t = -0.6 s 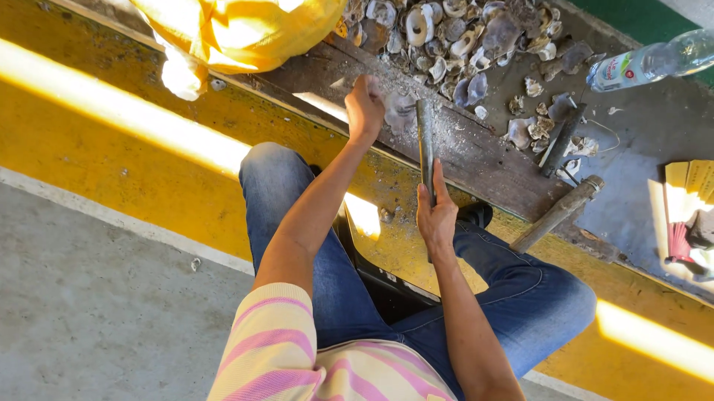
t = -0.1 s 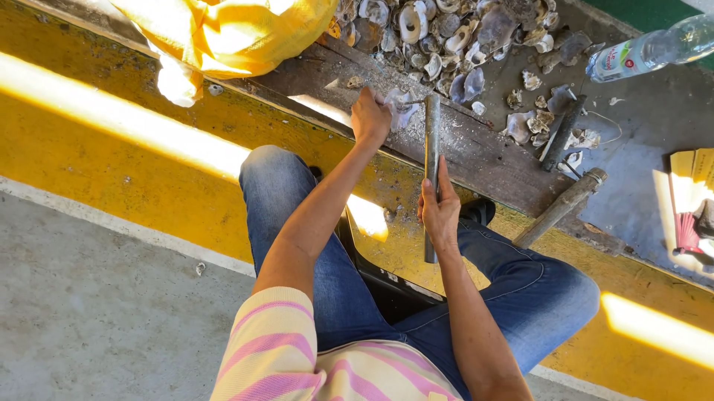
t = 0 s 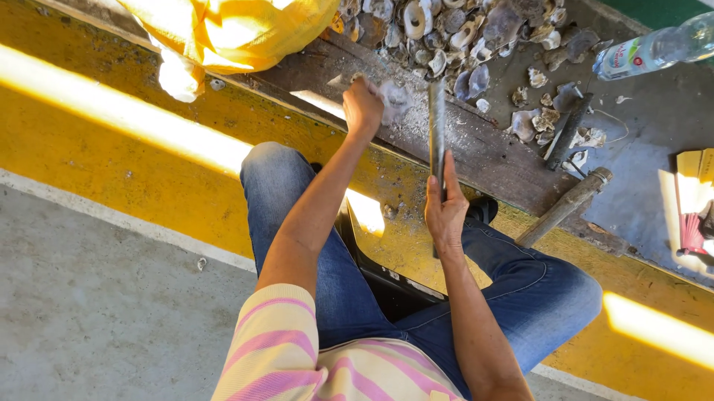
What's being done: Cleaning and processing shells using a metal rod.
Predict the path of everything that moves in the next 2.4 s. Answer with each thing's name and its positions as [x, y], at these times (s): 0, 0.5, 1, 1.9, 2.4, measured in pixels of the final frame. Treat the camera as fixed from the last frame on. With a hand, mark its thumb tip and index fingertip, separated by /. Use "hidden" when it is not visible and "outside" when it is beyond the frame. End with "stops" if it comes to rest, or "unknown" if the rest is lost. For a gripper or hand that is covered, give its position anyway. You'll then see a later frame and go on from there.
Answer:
metal rod: [436, 165] [452, 139] [432, 156] [433, 146] [428, 177]
purple-grey shell: [394, 100] [395, 95] [400, 90] [401, 87] [403, 98]
left hand: [379, 97]/[375, 93] [383, 92]/[369, 77] [382, 92]/[372, 74] [385, 87]/[387, 84] [402, 106]/[396, 100]

